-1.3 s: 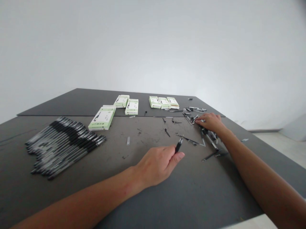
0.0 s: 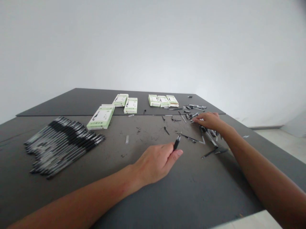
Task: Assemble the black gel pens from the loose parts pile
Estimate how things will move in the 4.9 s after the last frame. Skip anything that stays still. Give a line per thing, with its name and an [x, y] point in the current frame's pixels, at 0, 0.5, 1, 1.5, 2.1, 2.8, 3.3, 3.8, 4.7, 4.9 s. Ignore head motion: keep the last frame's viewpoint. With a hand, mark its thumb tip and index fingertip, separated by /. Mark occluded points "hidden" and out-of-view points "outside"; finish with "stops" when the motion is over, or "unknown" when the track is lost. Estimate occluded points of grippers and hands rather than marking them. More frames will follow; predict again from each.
black gel pen barrel with rubber grip: [176, 145] [176, 144] [173, 142] [172, 140] [171, 140] [171, 140] [170, 139] stops
silver pen tip cone: hidden [191, 122] [186, 122] [174, 122] [173, 124] [174, 124] [172, 128] stops
left hand: [181, 152]/[171, 159] [181, 151]/[171, 159] [178, 148]/[170, 157] [177, 146]/[169, 155] [177, 144]/[172, 153] [177, 145]/[168, 155] [176, 143]/[169, 155] stops
right hand: [193, 120]/[193, 121] [193, 122]/[193, 123] [190, 114]/[190, 121] [175, 120]/[171, 122] [175, 121]/[170, 124] [176, 121]/[170, 124] [174, 126]/[166, 127] [177, 123]/[164, 126] [175, 125]/[161, 129] [171, 129]/[165, 129]

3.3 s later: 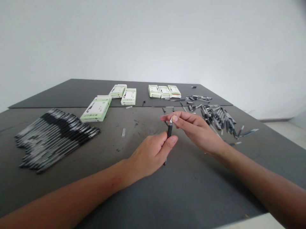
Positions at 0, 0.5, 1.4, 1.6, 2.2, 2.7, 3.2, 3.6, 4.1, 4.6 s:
right hand: [174, 118]/[164, 120] [178, 115]/[162, 119] [175, 117]/[159, 121] [171, 122]/[164, 122] [171, 121]/[164, 119] [171, 122]/[165, 120] [171, 123]/[163, 121] [171, 121]/[161, 121] [171, 122]/[163, 120] [198, 103]/[198, 102]

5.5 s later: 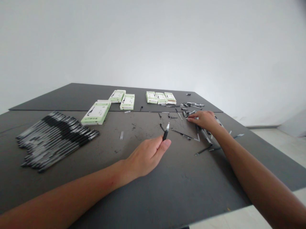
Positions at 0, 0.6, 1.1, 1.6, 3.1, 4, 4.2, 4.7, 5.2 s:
clear pen cap with black clip: hidden hidden hidden [181, 113] [170, 115] [165, 123] [164, 123] [163, 125] [163, 126]
left hand: [169, 142]/[161, 153] [170, 144]/[162, 153] [172, 145]/[163, 155] [171, 145]/[163, 155] [168, 138]/[158, 151] [168, 138]/[157, 152] [167, 137]/[158, 151] stops
right hand: [188, 119]/[189, 118] [189, 114]/[190, 114] [183, 112]/[186, 112] [180, 112]/[182, 112] [174, 111]/[169, 109] [167, 119]/[163, 116] [167, 119]/[162, 116] [167, 120]/[160, 121] [167, 121]/[159, 119]

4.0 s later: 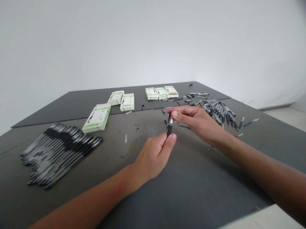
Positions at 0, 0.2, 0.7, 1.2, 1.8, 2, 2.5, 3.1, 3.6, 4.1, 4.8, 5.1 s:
black gel pen barrel with rubber grip: [169, 131] [169, 130] [168, 131] [168, 133] [168, 131] [162, 135] [68, 186] [90, 163] [82, 165] stops
clear pen cap with black clip: [170, 120] [169, 120] [168, 121] [168, 122] [170, 119] [166, 123] [92, 161] [104, 149] hidden hidden hidden hidden
left hand: [175, 135]/[166, 152] [174, 134]/[167, 151] [173, 134]/[168, 151] [173, 133]/[168, 151] [173, 133]/[164, 149] [168, 136]/[156, 152] [76, 180]/[79, 182] [90, 163]/[89, 161] [89, 164]/[88, 162] [199, 158]/[187, 156] [196, 158]/[188, 160] [195, 159]/[188, 160]
right hand: [172, 115]/[167, 111] [172, 114]/[166, 112] [172, 115]/[164, 117] [171, 116]/[162, 116] [191, 101]/[176, 110] [188, 104]/[179, 121] [182, 112]/[177, 122] [176, 117]/[172, 115] [178, 114]/[173, 113] [192, 100]/[188, 98] [200, 104]/[200, 103] [193, 107]/[193, 106]

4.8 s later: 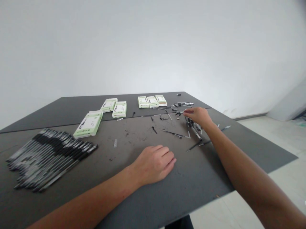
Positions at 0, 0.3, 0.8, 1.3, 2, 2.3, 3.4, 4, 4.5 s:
clear pen barrel with black grip: hidden hidden [195, 133] [188, 124] [153, 126] [155, 125] [163, 131] stops
black ink refill: [169, 115] [169, 115] [169, 115] [169, 115] [169, 115] [168, 116] [179, 90] [177, 92] [175, 94]
left hand: [175, 160]/[168, 162] [174, 160]/[169, 162] [175, 159]/[170, 161] [173, 152]/[167, 158] [158, 131]/[161, 137] [159, 131]/[162, 138] [164, 136]/[166, 144] stops
right hand: [184, 113]/[184, 112] [178, 115]/[179, 115] [192, 130]/[193, 128] [187, 121]/[186, 118] [170, 114]/[171, 114] [169, 117]/[172, 118] [169, 108]/[170, 109] [167, 110]/[170, 113] [167, 110]/[169, 113]

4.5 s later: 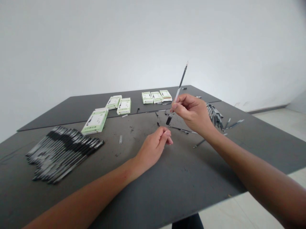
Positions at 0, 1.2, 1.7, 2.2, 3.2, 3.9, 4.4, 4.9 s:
black ink refill: [180, 85] [181, 84] [174, 91] hidden hidden hidden hidden hidden
right hand: [171, 103]/[174, 106] [170, 104]/[173, 106] [167, 109]/[168, 111] [183, 92]/[176, 95] [184, 113]/[185, 111] [185, 113]/[185, 114] [175, 104]/[171, 106] [171, 103]/[171, 111]

